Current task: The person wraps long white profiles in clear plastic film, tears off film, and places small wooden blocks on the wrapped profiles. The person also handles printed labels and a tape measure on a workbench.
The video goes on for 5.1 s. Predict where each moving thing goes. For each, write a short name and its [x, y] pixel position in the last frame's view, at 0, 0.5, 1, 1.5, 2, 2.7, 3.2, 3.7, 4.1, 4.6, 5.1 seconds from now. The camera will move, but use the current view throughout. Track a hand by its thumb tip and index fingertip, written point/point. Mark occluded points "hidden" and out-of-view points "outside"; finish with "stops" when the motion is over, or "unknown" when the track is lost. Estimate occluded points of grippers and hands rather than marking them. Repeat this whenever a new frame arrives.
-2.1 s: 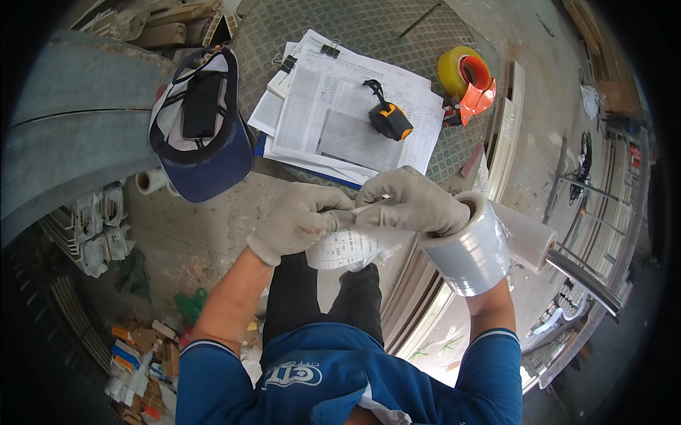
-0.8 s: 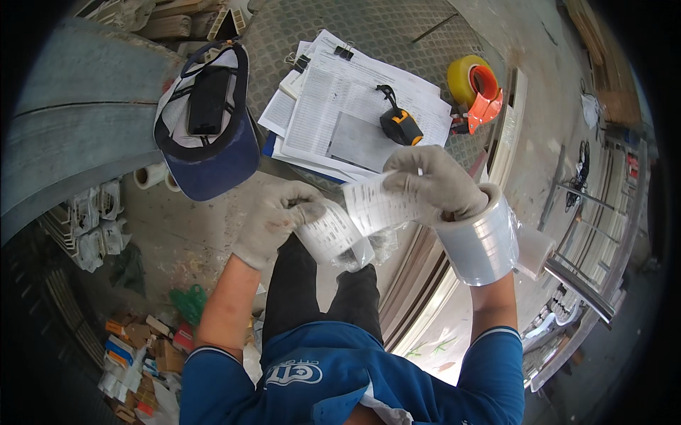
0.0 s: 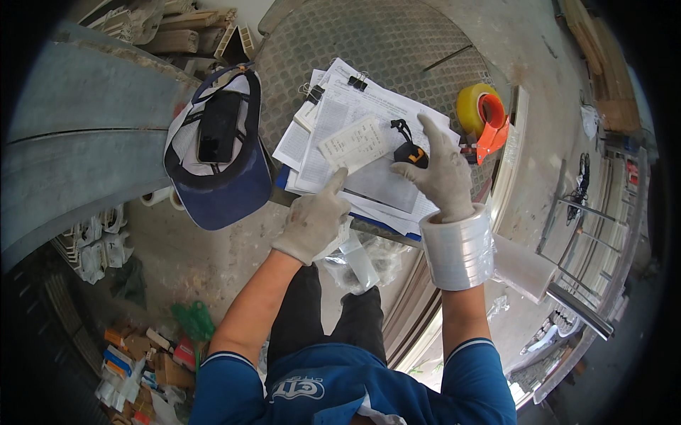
long strip of printed labels: [356, 258] [356, 255] [347, 250] [353, 230] [403, 245] [460, 290] [507, 388] [503, 401] [533, 376] [548, 330] [576, 299]
torn-off printed label: [353, 146] [347, 146] [331, 158] [352, 145] [352, 145] [352, 145] [352, 145] hidden hidden hidden hidden
peeled white sticker label: hidden hidden hidden hidden hidden hidden hidden hidden [515, 394] [552, 360] [581, 321]
black and orange tape measure: [411, 156] [394, 142] [353, 144] [367, 143] [367, 143] [367, 143] [367, 143] [367, 143] [367, 143] [367, 143] hidden
left hand: [336, 217]/[338, 214] [339, 218]/[342, 217] [343, 221]/[343, 216] [348, 203]/[345, 198] [383, 266]/[384, 252] [440, 316]/[449, 310] [491, 403]/[488, 399] [490, 413]/[488, 412] [533, 377]/[536, 368] [576, 299]/[576, 293] [584, 288]/[592, 274]
right hand: [400, 163]/[422, 126] [397, 138]/[405, 119] [346, 163]/[355, 126] [367, 190]/[378, 149] [423, 209]/[418, 202] [493, 341]/[504, 336] [487, 409]/[493, 406] [487, 416]/[487, 412] [524, 392]/[524, 389] [549, 370]/[551, 364] [579, 328]/[580, 324]

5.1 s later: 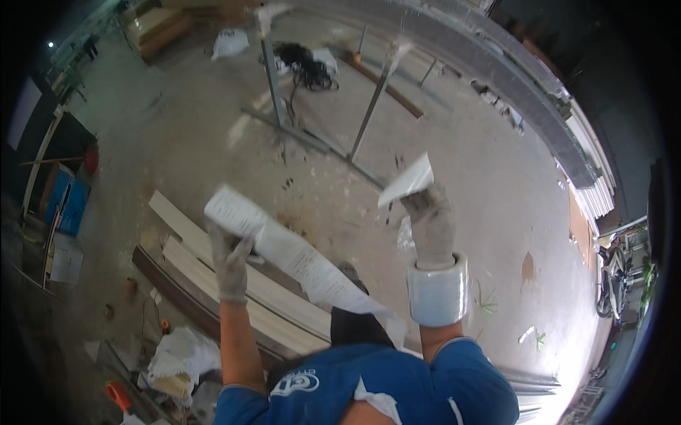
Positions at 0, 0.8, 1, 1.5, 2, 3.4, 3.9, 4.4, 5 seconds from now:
long strip of printed labels: [293, 255] [176, 111] [173, 73] [153, 25] [137, 15] outside outside outside outside
peeled white sticker label: [409, 181] [296, 1] outside outside [145, 4] outside outside outside outside
left hand: [247, 243]/[212, 214] [142, 100]/[126, 104] [142, 65]/[139, 62] [146, 22]/[143, 23] [142, 7]/[142, 6] outside outside outside outside
right hand: [433, 185]/[424, 177] outside outside outside [138, 7]/[143, 2] outside outside outside outside

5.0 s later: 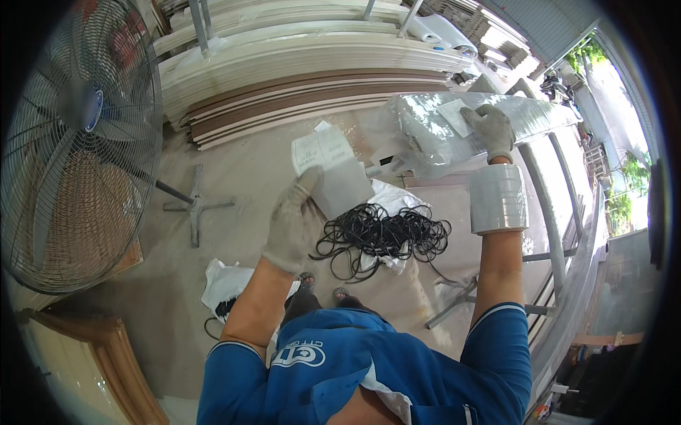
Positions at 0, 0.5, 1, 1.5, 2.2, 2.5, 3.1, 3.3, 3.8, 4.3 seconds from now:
long strip of printed labels: [335, 175] [367, 172] [418, 258] [427, 420] outside outside outside [517, 416] [548, 375] [566, 345]
left hand: [310, 171]/[329, 158] [330, 133]/[370, 130] [423, 173]/[435, 170] [457, 378]/[458, 378] outside outside [514, 421]/[511, 422] [532, 398]/[530, 399] [562, 354]/[559, 354] [575, 326]/[574, 324]
right hand: [463, 112]/[475, 114] [378, 235]/[376, 186] [406, 334]/[404, 320] outside outside outside outside outside [540, 392]/[538, 387] [558, 364]/[556, 359]

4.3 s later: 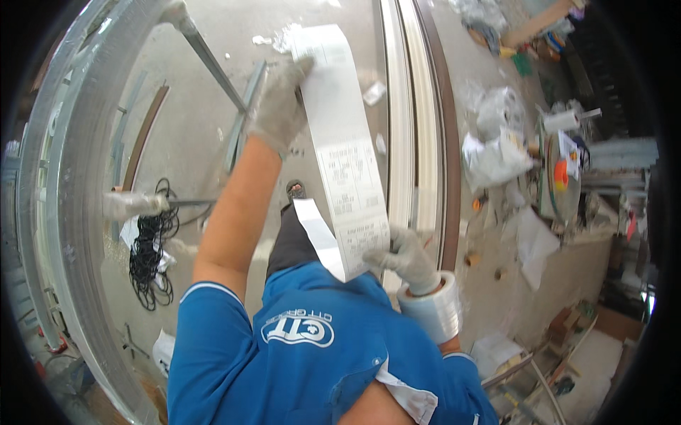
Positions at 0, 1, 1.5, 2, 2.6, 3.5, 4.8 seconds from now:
long strip of printed labels: [344, 154] outside outside outside outside [543, 37] [573, 137]
black and orange tape measure: hidden hidden hidden hidden hidden [580, 83] [573, 145]
left hand: [307, 61]/[317, 55] outside outside outside outside [548, 41]/[551, 46] [574, 136]/[574, 142]
right hand: [365, 254]/[357, 229] outside outside outside outside [551, 53]/[553, 59] [568, 144]/[568, 153]

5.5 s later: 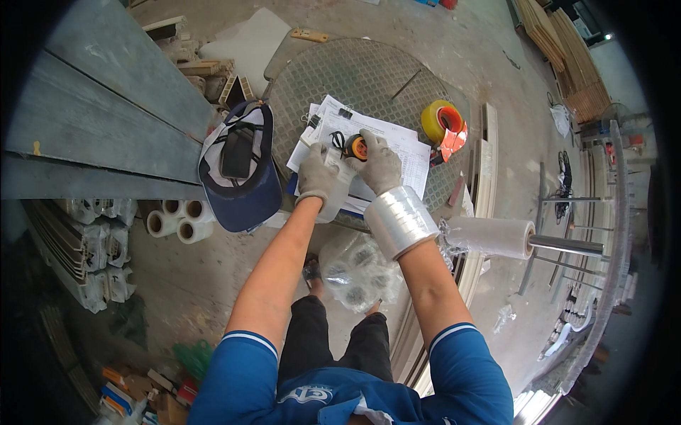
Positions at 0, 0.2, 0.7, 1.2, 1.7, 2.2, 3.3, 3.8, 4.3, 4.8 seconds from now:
long strip of printed labels: [336, 189] [337, 188] [339, 181] [339, 174] [336, 174] [329, 167] [330, 172] [330, 174] [326, 175] [322, 168]
black and orange tape measure: [358, 148] [361, 147] [387, 149] stops
left hand: [334, 167]/[322, 148] [337, 165]/[321, 148] [336, 162]/[335, 157] [333, 158]/[333, 155] [332, 158]/[330, 153] [340, 134]/[335, 127] [343, 136]/[339, 128] [345, 133]/[339, 130] [335, 127]/[322, 114] [351, 236]/[343, 217]
right hand: [349, 161]/[363, 134] [353, 160]/[370, 135] [374, 158]/[397, 139] [363, 114]/[369, 101] [348, 110]/[352, 106] [355, 112]/[355, 102] [348, 109]/[347, 102] [342, 121]/[340, 110] [354, 111]/[363, 83] [387, 234]/[398, 209]

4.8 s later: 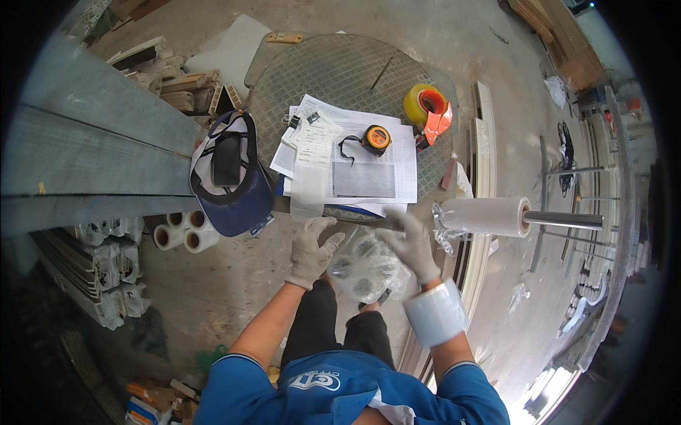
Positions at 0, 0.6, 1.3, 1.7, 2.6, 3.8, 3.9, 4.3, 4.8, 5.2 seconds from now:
long strip of printed labels: [310, 170] [317, 166] [295, 195] [295, 195] hidden hidden hidden hidden hidden hidden
black and orange tape measure: [376, 139] [340, 138] [382, 167] [382, 167] hidden hidden hidden hidden hidden hidden
film-wrapped bundle of long profiles: [623, 223] [623, 223] [623, 223] [623, 223] [623, 223] [623, 215] [622, 211] [623, 209] [622, 208] [622, 203]
left hand: [342, 234]/[333, 217] [339, 202]/[326, 181] [460, 371]/[462, 346] [489, 364]/[490, 353] [569, 274]/[568, 269] [617, 193]/[614, 195] [617, 194]/[614, 194] [620, 195]/[616, 195] [619, 191]/[617, 194] [616, 190]/[613, 193]
right hand: [379, 230]/[388, 205] [335, 150]/[343, 122] [474, 320]/[479, 307] [566, 399]/[573, 391] [599, 327]/[600, 329] [624, 228]/[626, 233] stops

